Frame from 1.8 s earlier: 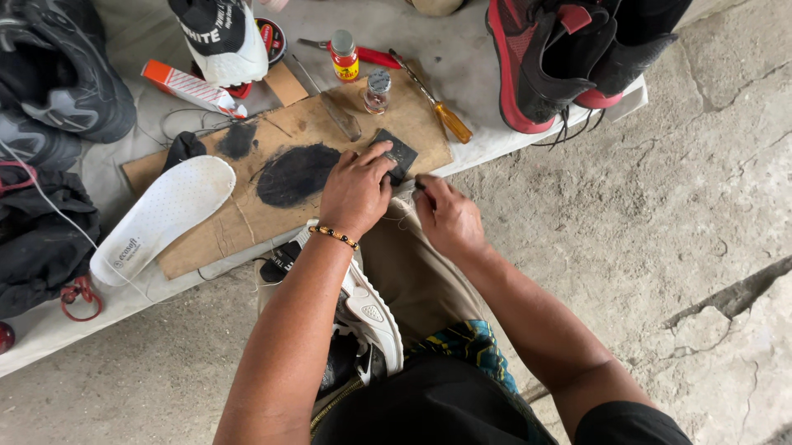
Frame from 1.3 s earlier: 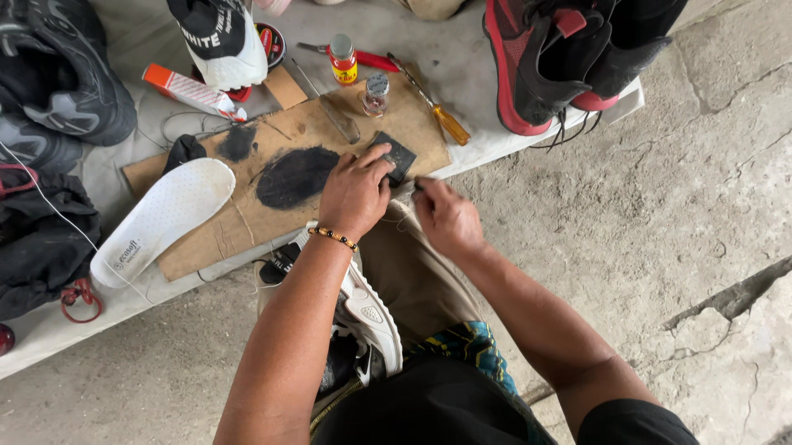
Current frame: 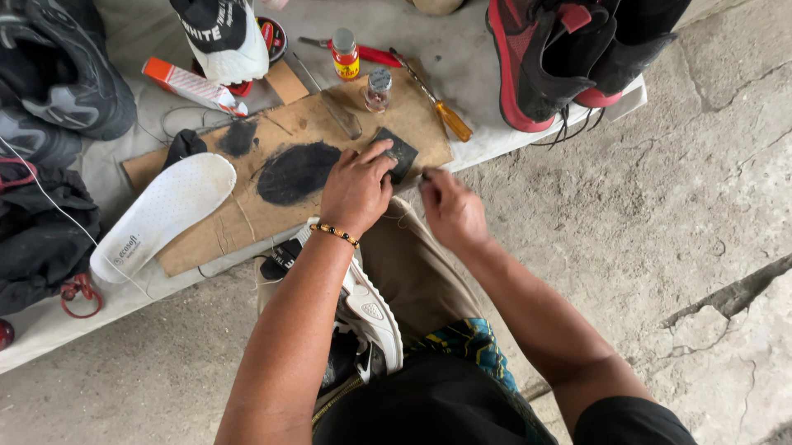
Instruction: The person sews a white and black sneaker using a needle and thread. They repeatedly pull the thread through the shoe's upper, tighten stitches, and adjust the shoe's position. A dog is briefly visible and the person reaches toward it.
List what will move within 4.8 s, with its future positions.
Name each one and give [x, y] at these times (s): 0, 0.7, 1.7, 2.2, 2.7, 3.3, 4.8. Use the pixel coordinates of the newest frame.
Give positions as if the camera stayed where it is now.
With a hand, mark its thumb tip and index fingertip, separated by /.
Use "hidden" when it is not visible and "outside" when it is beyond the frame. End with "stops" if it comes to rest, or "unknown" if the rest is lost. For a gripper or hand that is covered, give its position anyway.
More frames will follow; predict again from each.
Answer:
right hand: [422, 186]/[423, 173] [416, 197]/[418, 183] [411, 201]/[414, 187] [415, 192]/[416, 178] [424, 189]/[427, 173] stops

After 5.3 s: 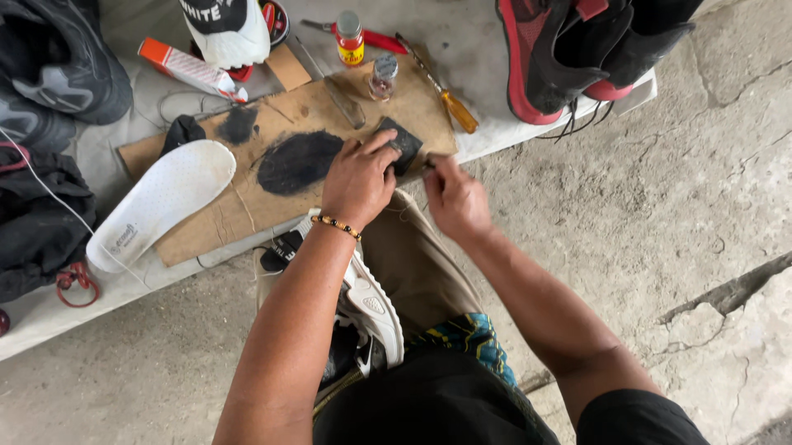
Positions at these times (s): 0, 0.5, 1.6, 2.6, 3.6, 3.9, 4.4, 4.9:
black-handled stitching awl: [429, 164] [431, 161] [417, 178] [425, 201] [430, 171] [417, 185] [432, 242] [385, 266]
left hand: [393, 169]/[399, 155] [393, 168]/[399, 156] [391, 169]/[397, 156] [382, 159]/[396, 153] [385, 160]/[395, 154] [385, 157]/[397, 150] [370, 161]/[379, 151] [362, 259]/[363, 249]
right hand: [426, 175]/[427, 162] [430, 172]/[431, 156] [414, 188]/[417, 176] [424, 206]/[431, 188] [425, 174]/[424, 169] [424, 181]/[419, 186] [445, 253]/[429, 240] [391, 281]/[385, 263]

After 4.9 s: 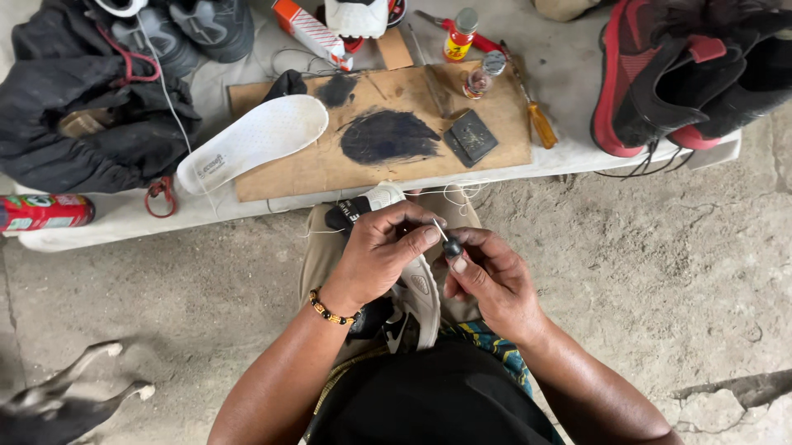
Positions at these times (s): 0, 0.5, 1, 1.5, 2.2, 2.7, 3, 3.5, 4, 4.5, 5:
white and black sneaker: [402, 287] [402, 287] [402, 287] [394, 266] [385, 274] [385, 273] [386, 270] stops
black-handled stitching awl: [450, 245] [430, 255] [446, 255] [433, 232] [417, 245] [423, 229] [407, 215] [406, 214] [404, 211] [394, 211] [386, 209]
left hand: [440, 229]/[442, 221] [425, 244]/[421, 236] [339, 219]/[341, 209] [362, 240]/[354, 235] [368, 241]/[356, 233] [373, 240]/[365, 237] [372, 238]/[367, 235] [375, 237]/[365, 234] [378, 239]/[367, 235] [380, 239]/[364, 240] [384, 235]/[369, 233]
right hand: [455, 259]/[449, 244] [437, 266]/[426, 253] [451, 263]/[441, 251] [434, 243]/[426, 227] [410, 257]/[411, 238] [426, 239]/[418, 225] [400, 217]/[389, 204] [404, 217]/[392, 205] [402, 212]/[392, 206] [398, 210]/[405, 218] [392, 208]/[399, 217]

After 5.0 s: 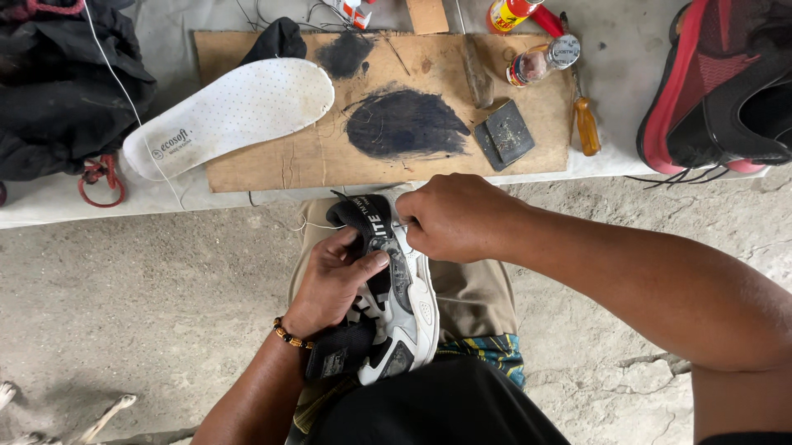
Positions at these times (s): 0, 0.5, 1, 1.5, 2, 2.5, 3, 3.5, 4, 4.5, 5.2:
black-handled stitching awl: [405, 224] [398, 225] [419, 218] [405, 222] [407, 218] [404, 215] [416, 222] [424, 220] [432, 220] [427, 218] [421, 218]
white sewing thread: [309, 224] [309, 224] [315, 233] [322, 243] hidden hidden hidden [476, 195] [336, 233] [314, 233] [342, 232]
left hand: [401, 257]/[383, 254] [400, 257]/[384, 252] [350, 243]/[350, 228] [300, 257]/[304, 252] [353, 235]/[355, 239] [360, 242]/[369, 228] [352, 234]/[358, 232] [346, 245]/[356, 237] [286, 248]/[305, 227] [275, 238]/[282, 220] [316, 238]/[327, 218]
right hand: [414, 226]/[418, 233] [406, 226]/[398, 220] [413, 234]/[406, 216] [411, 231]/[412, 217] [404, 225]/[405, 211] [399, 225]/[397, 209] [405, 232]/[423, 212] [417, 222]/[413, 224] [432, 229]/[425, 219] [425, 223]/[416, 207] [422, 221]/[413, 210]

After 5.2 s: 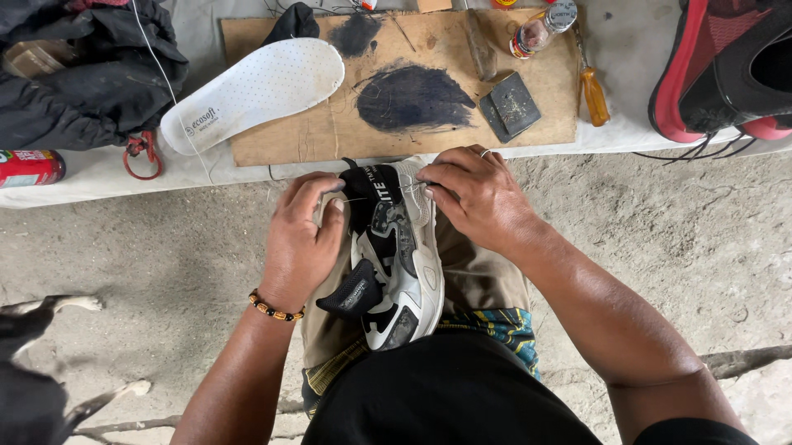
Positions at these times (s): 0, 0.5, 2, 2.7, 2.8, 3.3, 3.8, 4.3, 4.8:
black-handled stitching awl: [429, 184] [447, 193] [707, 283] [475, 185] [471, 182] [478, 170] [495, 180] [691, 243] [614, 240]
white sewing thread: [355, 199] [366, 200] [529, 226] [448, 167] [445, 161] [435, 158] [403, 143] [482, 206] [467, 220]
left hand: [330, 201]/[341, 183] [372, 201]/[376, 177] [424, 197]/[418, 171] [422, 172]/[427, 169] [422, 172]/[427, 168] [394, 164]/[399, 162] [376, 138]/[388, 142] [376, 142]/[389, 143] [442, 190]/[456, 167]
right hand: [430, 187]/[422, 176] [444, 201]/[436, 189] [755, 307]/[673, 238] [437, 190]/[444, 176] [429, 190]/[442, 170] [444, 177]/[454, 167] [459, 187]/[461, 177] [649, 258]/[640, 221] [564, 223]/[562, 203]

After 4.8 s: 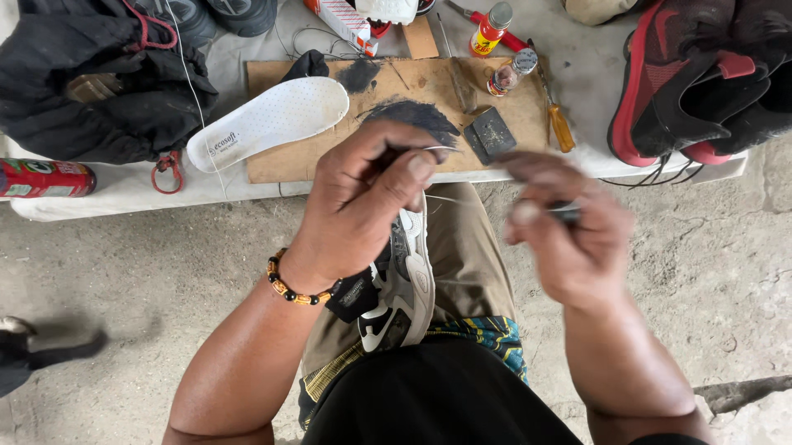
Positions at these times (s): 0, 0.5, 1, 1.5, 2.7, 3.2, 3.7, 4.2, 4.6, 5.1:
black-handled stitching awl: [561, 214] [538, 225] [552, 204] [484, 247] [430, 212] [424, 207] [497, 271] [421, 204] [559, 161] [440, 204]
white sewing thread: [445, 198] [507, 115] [483, 175] [473, 201] [421, 216] [415, 217] [449, 232] [413, 234] [455, 221] [416, 213]
left hand: [425, 166]/[436, 153] [459, 128]/[462, 93] [370, 178]/[368, 170] [351, 212]/[350, 208] [381, 219]/[366, 218] [394, 231]/[360, 214] [394, 234]/[358, 215] [395, 236]/[356, 213] [393, 234]/[356, 220] [394, 235]/[359, 214]
right hand: [522, 203]/[520, 188] [506, 232]/[495, 213] [521, 218]/[509, 166] [483, 260]/[485, 244] [423, 217]/[420, 203] [412, 214]/[411, 204] [485, 281]/[481, 263] [407, 201]/[401, 187] [549, 150]/[547, 146] [427, 204]/[424, 190]

